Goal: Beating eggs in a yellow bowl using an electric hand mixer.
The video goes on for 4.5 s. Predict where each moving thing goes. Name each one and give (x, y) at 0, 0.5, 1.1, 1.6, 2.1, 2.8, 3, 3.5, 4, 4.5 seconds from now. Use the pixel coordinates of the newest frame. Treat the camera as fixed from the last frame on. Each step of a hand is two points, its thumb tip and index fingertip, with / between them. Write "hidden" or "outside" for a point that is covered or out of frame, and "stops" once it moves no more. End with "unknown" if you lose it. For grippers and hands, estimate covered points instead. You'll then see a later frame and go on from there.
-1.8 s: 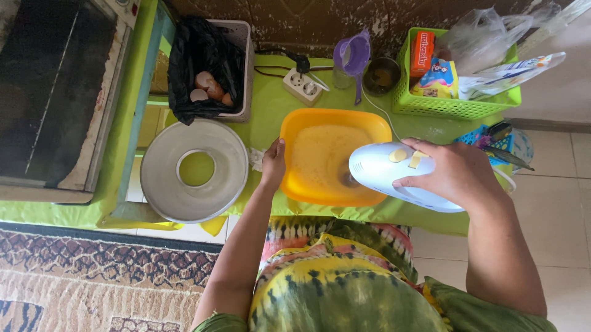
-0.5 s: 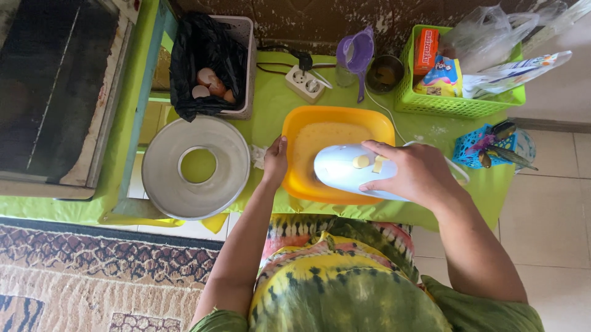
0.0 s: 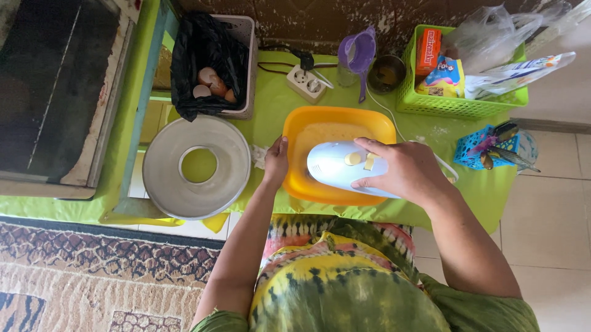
white electric hand mixer: (360, 168) (381, 172) (414, 174) (390, 172) (360, 164) (362, 146) (367, 145) (401, 148) (414, 167) (401, 178)
right hand: (360, 186)/(359, 143) (383, 192)/(380, 148) (416, 192)/(419, 146) (394, 192)/(392, 147) (360, 182)/(360, 138) (358, 158)/(365, 118) (360, 153)/(370, 115) (394, 157)/(409, 116) (411, 178)/(422, 137) (398, 195)/(404, 151)

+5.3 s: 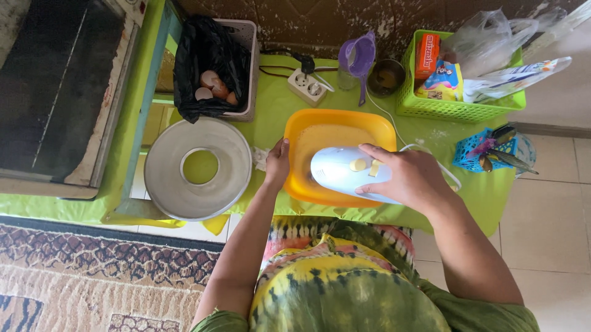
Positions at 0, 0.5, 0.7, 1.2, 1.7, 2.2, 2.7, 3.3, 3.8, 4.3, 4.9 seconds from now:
white electric hand mixer: (363, 173) (357, 160) (360, 154) (377, 149) (412, 159) (409, 174) (392, 177) (365, 173) (375, 173) (409, 177) (391, 177)
right hand: (363, 192)/(365, 150) (356, 175)/(360, 133) (357, 167)/(363, 125) (371, 158)/(382, 119) (405, 167)/(421, 129) (404, 189)/(413, 146) (392, 194)/(393, 150) (366, 190)/(364, 148) (375, 192)/(374, 149) (407, 193)/(411, 149) (392, 196)/(391, 152)

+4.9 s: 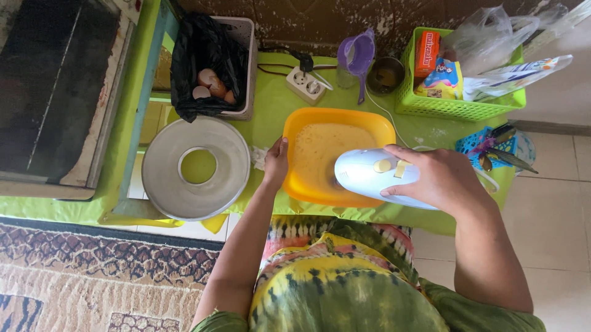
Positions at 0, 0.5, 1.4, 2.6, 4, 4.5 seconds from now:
white electric hand mixer: (390, 176) (379, 173) (364, 160) (385, 152) (404, 182) (384, 178)
right hand: (391, 195)/(390, 150) (378, 192)/(378, 148) (375, 141)/(382, 154) (374, 160)/(396, 124) (400, 197)/(412, 151) (381, 197)/(387, 152)

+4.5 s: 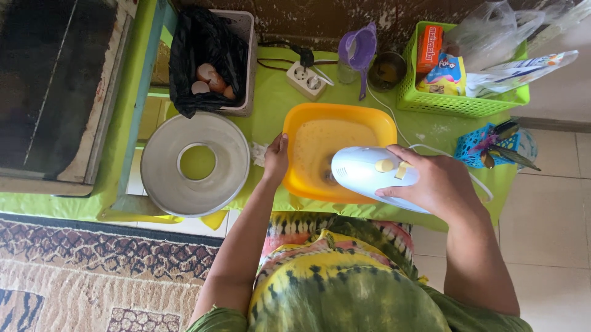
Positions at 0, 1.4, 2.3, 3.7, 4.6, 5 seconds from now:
white electric hand mixer: (386, 177) (408, 179) (369, 169) (420, 171) (366, 171) (360, 154)
right hand: (383, 196)/(390, 150) (406, 196)/(415, 149) (369, 189)/(369, 143) (415, 184)/(429, 142) (367, 190)/(370, 147) (355, 169)/(364, 127)

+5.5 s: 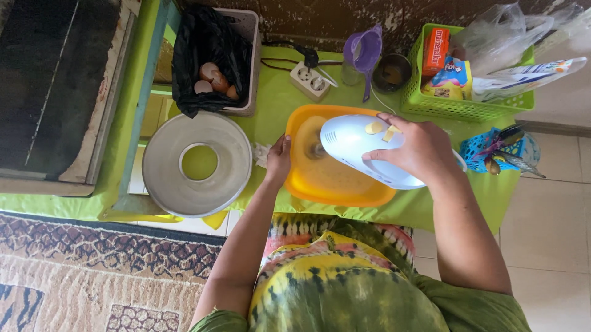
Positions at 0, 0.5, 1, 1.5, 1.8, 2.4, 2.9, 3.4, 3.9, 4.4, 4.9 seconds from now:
white electric hand mixer: (374, 148) (416, 162) (409, 181) (378, 177) (369, 174) (418, 181) (387, 178) (365, 169) (366, 169) (368, 149) (402, 150)
right hand: (368, 161)/(382, 120) (410, 171)/(428, 130) (408, 198)/(415, 152) (378, 197)/(381, 153) (369, 193)/(373, 148) (417, 199)/(424, 151) (389, 199)/(389, 152) (364, 187)/(365, 142) (366, 189)/(370, 143) (363, 162)/(372, 119) (394, 157)/(412, 118)

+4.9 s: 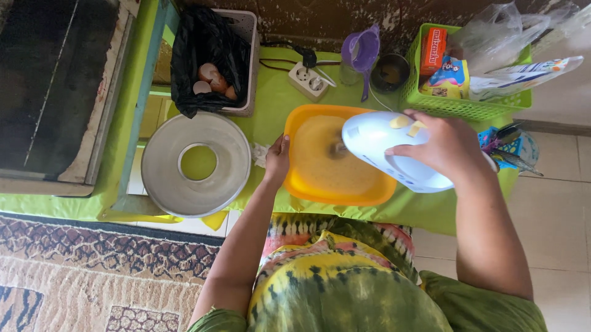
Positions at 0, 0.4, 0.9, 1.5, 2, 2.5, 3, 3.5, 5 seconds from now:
white electric hand mixer: (398, 148) (422, 166) (417, 178) (395, 180) (366, 173) (401, 176) (412, 178) (399, 175) (379, 146)
right hand: (391, 155)/(407, 116) (418, 175)/(433, 135) (414, 194)/(423, 147) (398, 200)/(402, 152) (367, 192)/(369, 147) (402, 194)/(408, 147) (411, 195)/(419, 149) (399, 193)/(405, 146) (371, 155)/(388, 117)

